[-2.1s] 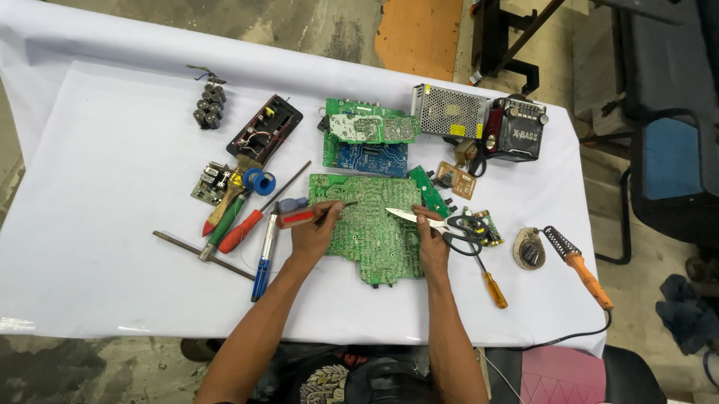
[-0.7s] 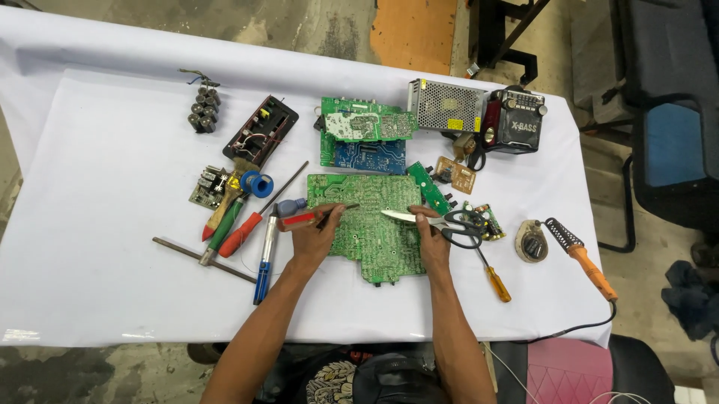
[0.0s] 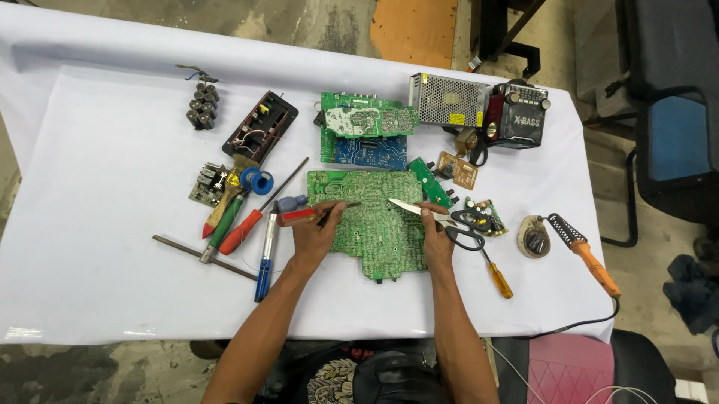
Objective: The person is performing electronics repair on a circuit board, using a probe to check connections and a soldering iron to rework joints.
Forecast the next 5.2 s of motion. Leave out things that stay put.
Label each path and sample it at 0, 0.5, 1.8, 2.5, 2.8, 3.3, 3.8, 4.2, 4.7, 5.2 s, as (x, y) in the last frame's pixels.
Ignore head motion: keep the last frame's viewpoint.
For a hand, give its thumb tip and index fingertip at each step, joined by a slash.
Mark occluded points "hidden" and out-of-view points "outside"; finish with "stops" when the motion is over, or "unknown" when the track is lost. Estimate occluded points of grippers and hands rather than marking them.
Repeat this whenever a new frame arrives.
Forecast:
right hand: (426, 206)/(419, 206) (421, 211)/(414, 212) (419, 211)/(413, 212) (425, 210)/(419, 208) (425, 209)/(417, 207) (418, 199)/(413, 197) (411, 200)/(405, 198) stops

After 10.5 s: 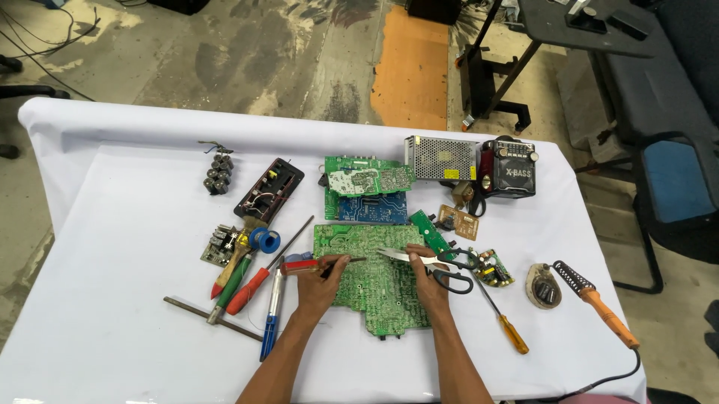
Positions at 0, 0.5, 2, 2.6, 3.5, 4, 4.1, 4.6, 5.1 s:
scissors with black and white handles: (428, 263) (436, 262) (436, 272) (436, 272) (440, 270) (424, 274) stops
right hand: (413, 252)/(404, 252) (427, 251)/(419, 245) (428, 260)/(413, 262) (429, 260)/(415, 266) (434, 257)/(419, 259) (410, 263)/(397, 263) (411, 263)/(398, 263) (412, 260)/(404, 258) (408, 263)/(399, 264)

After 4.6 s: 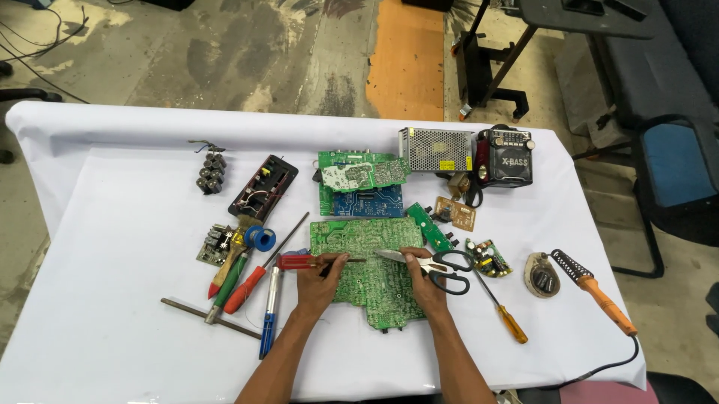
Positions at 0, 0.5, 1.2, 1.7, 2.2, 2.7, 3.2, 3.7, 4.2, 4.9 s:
left hand: (348, 257)/(349, 260) (343, 254)/(345, 256) (343, 255)/(345, 258) (351, 257)/(349, 261) (343, 254)/(344, 254) (338, 250)/(340, 249) (349, 259)/(347, 262) (355, 258)/(353, 259) stops
right hand: (409, 253)/(401, 251) (405, 256)/(396, 257) (407, 254)/(399, 254) (411, 253)/(400, 255) (425, 249)/(413, 248) (397, 249)/(389, 251) (402, 251)/(396, 248) (401, 251)/(395, 248) (406, 249)/(399, 245) (397, 252)/(390, 251)

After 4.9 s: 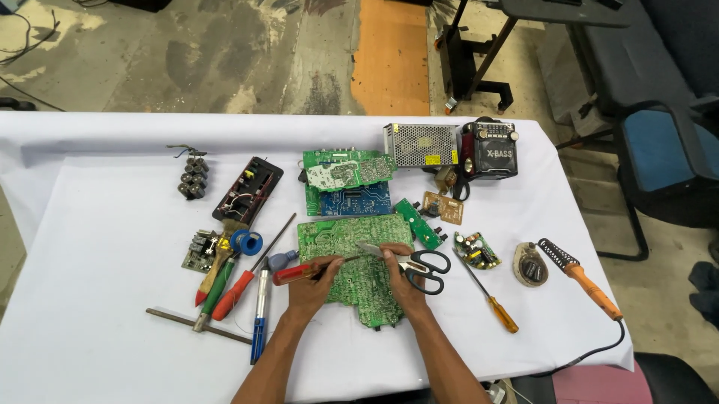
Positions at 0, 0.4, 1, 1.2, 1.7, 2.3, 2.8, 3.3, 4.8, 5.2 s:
scissors with black and white handles: (406, 263) (411, 260) (408, 262) (407, 262) (403, 263) (404, 263) (403, 264) (420, 263) (424, 267) (428, 270)
left hand: (343, 261)/(344, 259) (342, 258)/(342, 256) (332, 253)/(333, 252) (333, 253)/(334, 251) (329, 253)/(331, 251) (329, 253)/(330, 252) (330, 253)/(332, 254) (331, 253)/(333, 255) (341, 263)/(343, 262) (345, 268)/(347, 267)
right hand: (385, 249)/(379, 249) (393, 246)/(387, 242) (395, 247)/(384, 251) (397, 249)/(383, 254) (392, 251)/(378, 252) (392, 251)/(380, 254) (391, 251)/(378, 254) (411, 251)/(395, 253) (414, 255)/(398, 263) (417, 260)/(404, 269)

